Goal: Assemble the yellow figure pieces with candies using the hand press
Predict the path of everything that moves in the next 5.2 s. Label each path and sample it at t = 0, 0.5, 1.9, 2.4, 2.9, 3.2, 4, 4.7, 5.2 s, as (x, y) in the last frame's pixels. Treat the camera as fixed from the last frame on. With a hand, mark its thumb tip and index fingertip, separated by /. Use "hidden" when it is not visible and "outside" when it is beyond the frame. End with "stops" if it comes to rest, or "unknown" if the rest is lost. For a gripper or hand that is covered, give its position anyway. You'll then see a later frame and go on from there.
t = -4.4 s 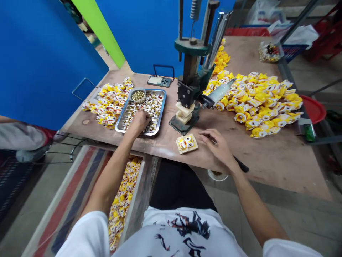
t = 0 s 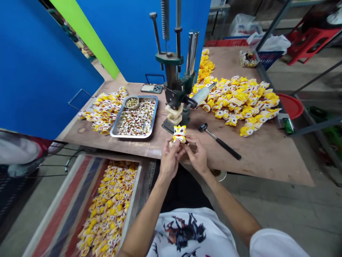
hand press lever with pale wrapped handle: (202, 94) (202, 94) (181, 114) (200, 93) stops
yellow and white toy figure: (180, 133) (176, 134) hidden (172, 133) (178, 142) stops
small red and white insert piece: hidden hidden hidden hidden hidden hidden (150, 126) (171, 135) (172, 137)
left hand: (179, 140)/(175, 138) (175, 141)/(167, 134) unknown
right hand: (184, 145)/(185, 140) (178, 133)/(176, 127) (146, 152)/(161, 145) (195, 114)/(203, 99) (179, 144)/(176, 139) (186, 137)/(184, 132) (181, 134)/(179, 131) (173, 136)/(172, 136) (174, 138)/(173, 137)

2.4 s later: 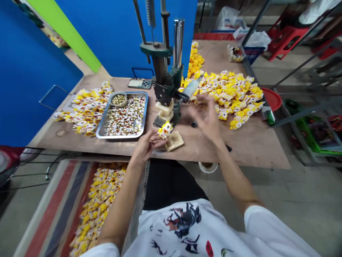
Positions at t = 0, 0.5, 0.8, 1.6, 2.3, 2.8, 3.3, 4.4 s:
black-handled mallet: (214, 137) (214, 137) (214, 137) (214, 137) (214, 137) (214, 137) (214, 137) (198, 128)
yellow and white toy figure: (165, 130) (171, 139) stops
small red and white insert piece: hidden hidden hidden (141, 125) (164, 132) (165, 134) (166, 137) hidden
left hand: (157, 127)/(158, 132) (170, 138)/(163, 143) (141, 124)/(139, 127) (141, 122)/(142, 124) (166, 134)/(162, 134) (169, 134)/(162, 126) (166, 137)/(163, 138) (167, 137)/(160, 139)
right hand: (188, 110)/(195, 94) (172, 141)/(169, 136) (179, 134)/(177, 128) (175, 130)/(173, 128) (167, 134)/(165, 133) (167, 135)/(166, 134) (166, 136)/(165, 135) (194, 135)/(187, 128)

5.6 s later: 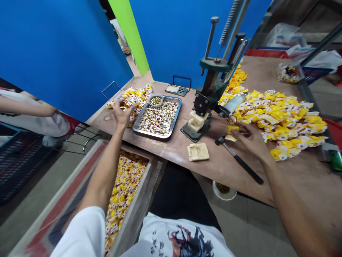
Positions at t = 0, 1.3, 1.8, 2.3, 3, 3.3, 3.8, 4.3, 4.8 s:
hand press lever with pale wrapped handle: (235, 104) (233, 104) (215, 122) (234, 102) stops
yellow and white toy figure: (233, 132) (192, 126) (190, 127) (188, 128) (198, 151) stops
left hand: (138, 106)/(127, 102) (198, 129)/(193, 124) unknown
right hand: (232, 132)/(234, 125) (249, 98)/(231, 107) (175, 145)/(185, 149) (264, 81)/(276, 70) (200, 154)/(196, 148) (216, 146)/(214, 138) (221, 149)/(218, 148) (196, 142)/(195, 142) (196, 146)/(193, 145)

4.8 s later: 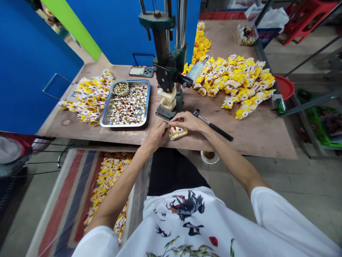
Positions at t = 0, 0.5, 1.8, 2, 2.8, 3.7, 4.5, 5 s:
black-handled mallet: (213, 126) (213, 126) (200, 125) (203, 114) (209, 122) stops
hand press lever with pale wrapped handle: (196, 71) (196, 71) (196, 71) (196, 71) (196, 71) (196, 71) (195, 71) (180, 94)
yellow and white toy figure: (177, 131) (176, 130) (176, 128) (176, 127) (132, 116) hidden hidden hidden
yellow and white toy figure: hidden (227, 102) (227, 102) (227, 102) (226, 105) (173, 116) (164, 103) (165, 106)
left hand: (169, 130)/(171, 130) (170, 125)/(167, 127) (170, 126)/(163, 131) (170, 126)/(165, 130) (123, 121)/(124, 116) (173, 129)/(164, 114) (169, 108)/(163, 105) unknown
right hand: (171, 124)/(170, 124) (171, 124)/(171, 125) (192, 124)/(183, 118) (197, 117)/(192, 108) (217, 109)/(219, 105) (174, 104)/(176, 113) (219, 46)/(196, 68) (148, 128)/(160, 128)

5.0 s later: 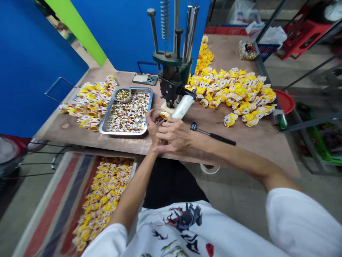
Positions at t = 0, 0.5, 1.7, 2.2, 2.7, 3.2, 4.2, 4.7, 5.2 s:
black-handled mallet: (213, 135) (213, 135) (213, 135) (213, 135) (213, 135) (213, 135) (196, 137) (215, 139) (215, 139)
hand press lever with pale wrapped handle: (183, 108) (199, 85) stops
yellow and white toy figure: (167, 117) (168, 120) (176, 140) (176, 140) (176, 140) (178, 140) (177, 139) (173, 136) (83, 96)
yellow and white toy figure: (231, 120) (231, 120) (231, 120) (231, 120) (231, 120) (231, 120) (231, 120) (223, 118) (216, 116)
small red and white insert piece: hidden hidden hidden hidden (165, 127) (171, 136) hidden hidden hidden
right hand: (150, 142)/(162, 141) (208, 69)/(206, 72) (190, 135)/(187, 131) (187, 136)/(184, 132) (174, 130)/(171, 125) (172, 136)/(174, 135) (192, 136)/(183, 128) (217, 124)/(217, 121) (213, 119)/(218, 113)

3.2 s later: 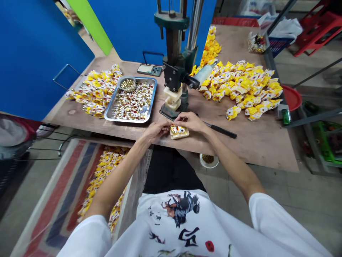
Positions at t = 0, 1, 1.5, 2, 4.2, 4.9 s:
black-handled mallet: (214, 127) (197, 126) (215, 131) stops
hand press lever with pale wrapped handle: (204, 74) (204, 74) (204, 74) (204, 74) (206, 63) (202, 72)
yellow and white toy figure: (178, 129) (177, 128) (174, 124) (89, 80) hidden hidden
yellow and white toy figure: (234, 112) (234, 112) (225, 110) (218, 108) (169, 100) (177, 129)
left hand: (172, 123)/(169, 125) (173, 123)/(171, 123) (172, 131)/(168, 121) (100, 81)/(85, 76) (174, 103)/(166, 102) (177, 124)/(166, 126)
right hand: (173, 124)/(175, 124) (192, 125)/(185, 117) (218, 116)/(219, 114) (214, 112)/(221, 106) outside/(212, 32) (180, 124)/(177, 124)

